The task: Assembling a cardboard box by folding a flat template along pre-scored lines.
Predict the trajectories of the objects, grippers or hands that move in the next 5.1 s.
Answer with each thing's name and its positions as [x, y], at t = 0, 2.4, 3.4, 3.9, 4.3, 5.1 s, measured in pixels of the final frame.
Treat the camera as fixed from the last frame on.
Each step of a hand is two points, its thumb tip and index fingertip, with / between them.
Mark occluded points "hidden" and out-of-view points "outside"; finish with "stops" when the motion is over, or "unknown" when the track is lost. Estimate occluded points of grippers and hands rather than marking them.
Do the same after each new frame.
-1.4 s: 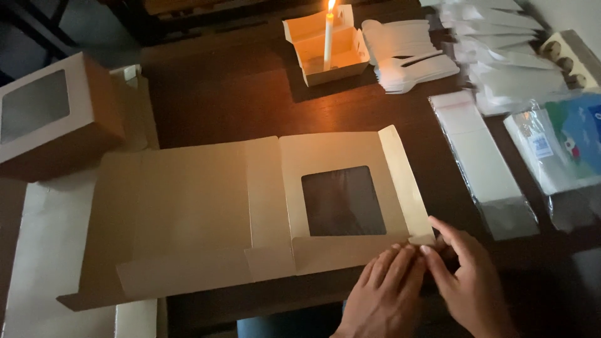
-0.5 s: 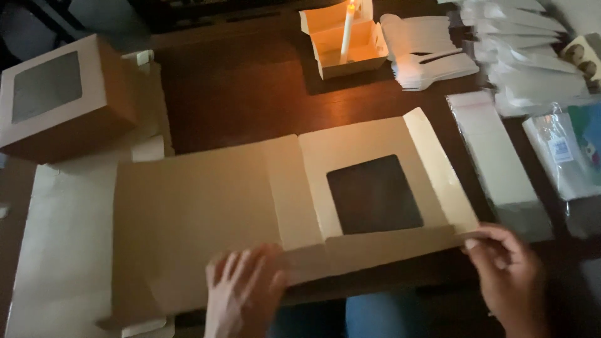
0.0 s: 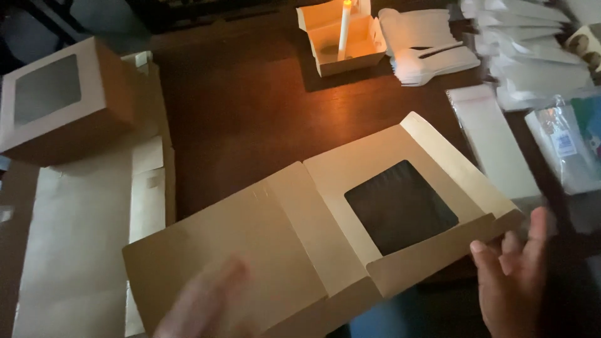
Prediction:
flat brown cardboard box template with window: [299, 239] [243, 259] [258, 225] stops
left hand: [211, 304]/[241, 262] [312, 302]/[317, 317] [318, 286]/[314, 248] [302, 288]/[312, 249] [302, 289]/[313, 261] [363, 272]/[373, 246]
right hand: [476, 243]/[539, 211] [274, 175]/[253, 150] [386, 257]/[368, 236] [431, 263]/[409, 223] [441, 254]/[417, 232] [419, 219]/[420, 210]

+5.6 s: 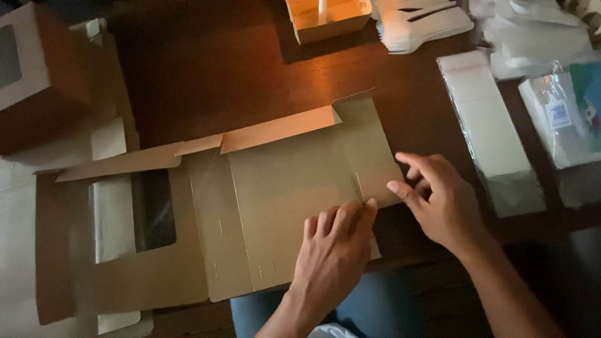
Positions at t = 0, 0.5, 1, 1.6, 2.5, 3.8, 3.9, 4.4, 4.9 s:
flat brown cardboard box template with window: [233, 216] [233, 217] [231, 217] [232, 215] [230, 203] [230, 215] stops
left hand: [362, 237]/[372, 203] [367, 236]/[372, 200] [368, 238]/[382, 206] [372, 238]/[380, 204] [373, 225]/[380, 199] [373, 237]/[377, 200] [374, 237]/[377, 200] [372, 239]/[374, 200] [364, 232]/[372, 205]
right hand: [394, 186]/[398, 161] [400, 202]/[390, 180] [397, 202]/[386, 179] [396, 201]/[386, 178] [397, 199]/[388, 176] [391, 200]/[387, 179] [391, 200]/[386, 179] [384, 203]/[385, 181] [380, 204]/[386, 182]

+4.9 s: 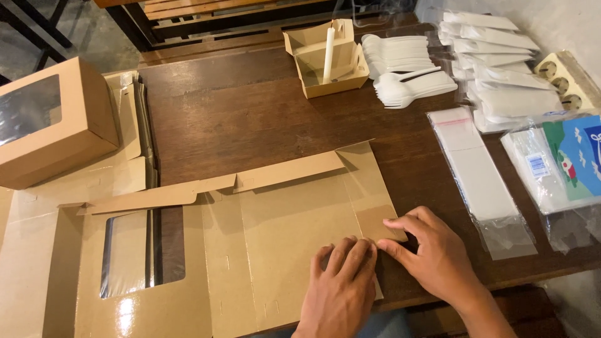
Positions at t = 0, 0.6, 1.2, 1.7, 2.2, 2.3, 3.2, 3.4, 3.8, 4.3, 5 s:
right hand: [381, 245]/[385, 224] [386, 241]/[390, 216] [383, 244]/[388, 220] [384, 243]/[394, 206] [392, 242]/[392, 201] [391, 242]/[390, 201] [393, 240]/[388, 201] [390, 234]/[391, 202] [387, 227]/[391, 205] stops

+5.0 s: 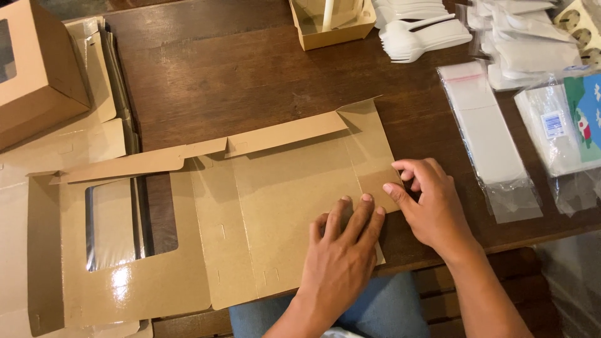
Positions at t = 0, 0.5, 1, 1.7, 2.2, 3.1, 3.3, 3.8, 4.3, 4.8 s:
left hand: [370, 242]/[380, 209] [372, 247]/[384, 209] [377, 249]/[390, 208] [373, 246]/[386, 207] [373, 243]/[379, 213] [375, 240]/[376, 219] [376, 239]/[376, 221] [376, 241]/[375, 218] [380, 243]/[385, 211] [379, 243]/[392, 207]
right hand: [389, 187]/[393, 168] [397, 201]/[395, 168] [399, 202]/[399, 163] [393, 208]/[396, 162] [400, 209]/[397, 165] [389, 226]/[381, 212] [387, 228]/[381, 214] [386, 222]/[383, 216] [410, 224]/[400, 211] [410, 223]/[401, 209]

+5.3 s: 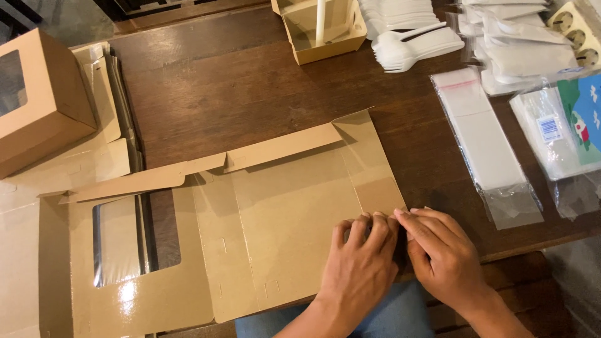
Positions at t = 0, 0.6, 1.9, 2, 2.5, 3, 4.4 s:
left hand: [387, 255]/[392, 214] [391, 250]/[388, 220] [390, 257]/[380, 223] stops
right hand: [416, 228]/[398, 212] [409, 230]/[393, 217] [400, 237]/[387, 218] [401, 238]/[386, 220] [404, 234]/[384, 221] [399, 241]/[380, 223] [399, 238]/[383, 226]

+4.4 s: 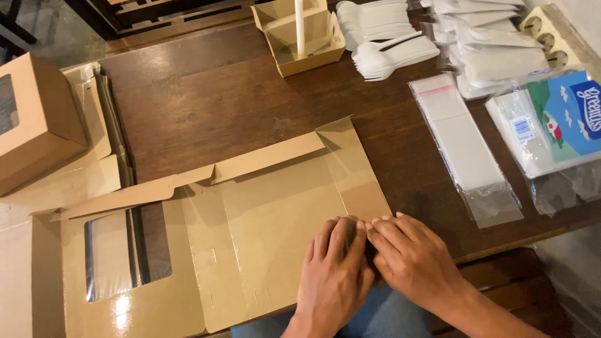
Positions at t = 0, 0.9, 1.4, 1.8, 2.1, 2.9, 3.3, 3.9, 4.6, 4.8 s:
left hand: [364, 261]/[363, 225] [366, 265]/[370, 224] [364, 260]/[363, 227] [364, 258]/[361, 228] [363, 256]/[359, 227] [365, 255]/[357, 227] [366, 253]/[354, 214] stops
right hand: [383, 241]/[368, 229] [400, 232]/[385, 221] [403, 232]/[390, 218] [400, 228]/[393, 220] [399, 229]/[393, 219] [370, 246]/[360, 228] [365, 249]/[355, 237] [366, 246]/[357, 232] [358, 224]/[375, 220] [361, 227]/[377, 208]

